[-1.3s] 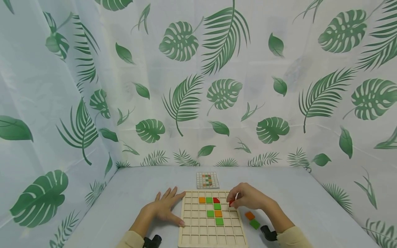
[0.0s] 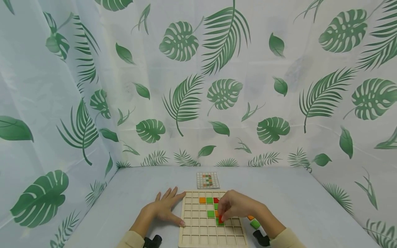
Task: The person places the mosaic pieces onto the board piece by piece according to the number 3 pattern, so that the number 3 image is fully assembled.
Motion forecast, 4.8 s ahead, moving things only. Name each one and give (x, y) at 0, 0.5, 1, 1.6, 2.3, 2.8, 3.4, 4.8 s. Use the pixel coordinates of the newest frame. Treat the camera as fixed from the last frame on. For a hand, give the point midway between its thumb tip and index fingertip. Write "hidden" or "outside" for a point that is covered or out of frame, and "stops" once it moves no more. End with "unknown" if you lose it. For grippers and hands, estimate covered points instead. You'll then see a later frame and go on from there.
red quarter-circle tile: (221, 220) (220, 225) (219, 230) stops
right hand: (227, 217) (226, 223) (225, 227) (226, 229) (225, 228) (226, 229) (226, 226) (257, 217)

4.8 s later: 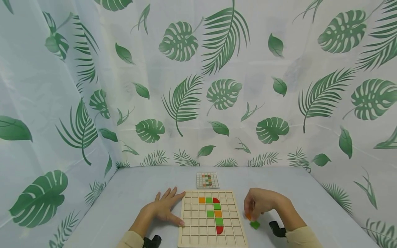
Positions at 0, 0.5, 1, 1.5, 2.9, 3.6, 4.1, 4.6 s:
green square tile: (255, 225) (255, 225) (253, 224) (251, 223) (241, 208) (225, 200) (219, 201) (216, 206)
right hand: (256, 217) (261, 221) (260, 222) (258, 222) (245, 204) (230, 198) (225, 198) (222, 203)

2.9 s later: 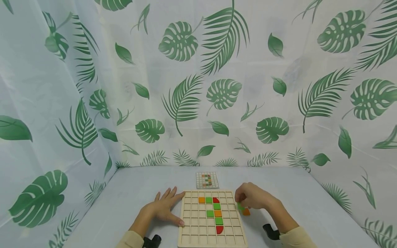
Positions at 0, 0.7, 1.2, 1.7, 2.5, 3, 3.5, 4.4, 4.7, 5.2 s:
green square tile: (241, 207) (225, 200) (219, 200) (216, 206) (212, 218) (211, 224) (211, 225) (211, 229) stops
right hand: (245, 204) (229, 197) (225, 198) (222, 203) (217, 215) (216, 220) (216, 221) (217, 226) stops

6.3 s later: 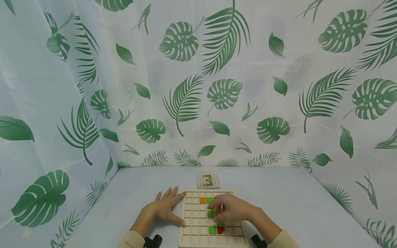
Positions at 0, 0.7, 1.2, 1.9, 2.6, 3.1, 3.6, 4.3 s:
orange square tile: hidden hidden (247, 212) (247, 212) (247, 212) (245, 212) (245, 211) (234, 197)
right hand: (217, 215) (224, 199) (234, 194) (241, 198) (248, 205) (251, 210) (253, 212) (240, 197)

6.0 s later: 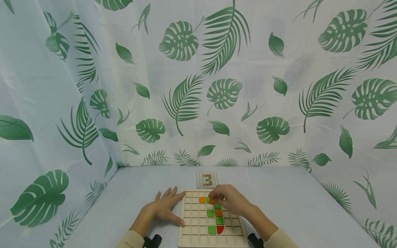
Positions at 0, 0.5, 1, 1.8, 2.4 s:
orange square tile: (212, 201) (208, 206) (204, 215) (204, 228) hidden
right hand: (217, 200) (213, 205) (209, 213) (208, 224) unknown

